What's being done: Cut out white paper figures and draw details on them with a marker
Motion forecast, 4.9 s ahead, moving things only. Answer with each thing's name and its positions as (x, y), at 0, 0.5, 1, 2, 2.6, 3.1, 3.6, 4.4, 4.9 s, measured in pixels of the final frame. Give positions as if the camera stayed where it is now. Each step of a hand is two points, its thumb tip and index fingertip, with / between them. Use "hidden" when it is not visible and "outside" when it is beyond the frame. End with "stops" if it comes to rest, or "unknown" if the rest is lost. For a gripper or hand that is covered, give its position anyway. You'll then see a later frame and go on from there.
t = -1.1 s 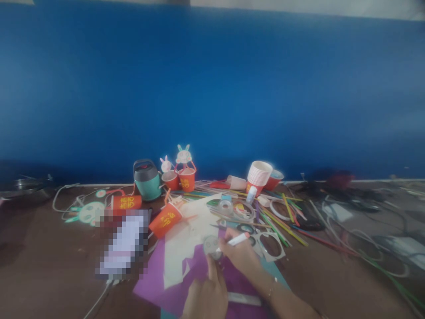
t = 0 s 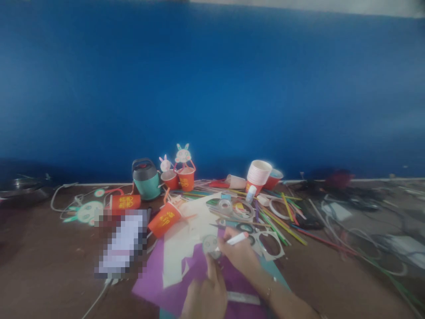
white marker with orange-red end: (235, 239) (232, 241) (230, 241) (230, 242) (235, 238) (243, 231) (240, 240) (231, 249) (243, 236)
white marker with green end: (242, 298) (242, 298) (242, 298) (242, 298) (242, 298) (226, 251) (194, 224) (223, 233) (205, 224)
left hand: (209, 281)/(215, 260) (208, 281)/(214, 261) (209, 281)/(215, 260) (208, 283)/(215, 260) (208, 282)/(217, 262) (207, 258)/(217, 251) (200, 229)/(204, 226) (206, 238)/(216, 237) (203, 241)/(204, 237)
right hand: (221, 239)/(227, 245) (219, 238)/(225, 243) (218, 239)/(224, 246) (217, 240)/(223, 247) (221, 235)/(227, 242) (231, 222)/(239, 236) (221, 232)/(228, 242) (210, 252)/(216, 255) (226, 233)/(232, 241)

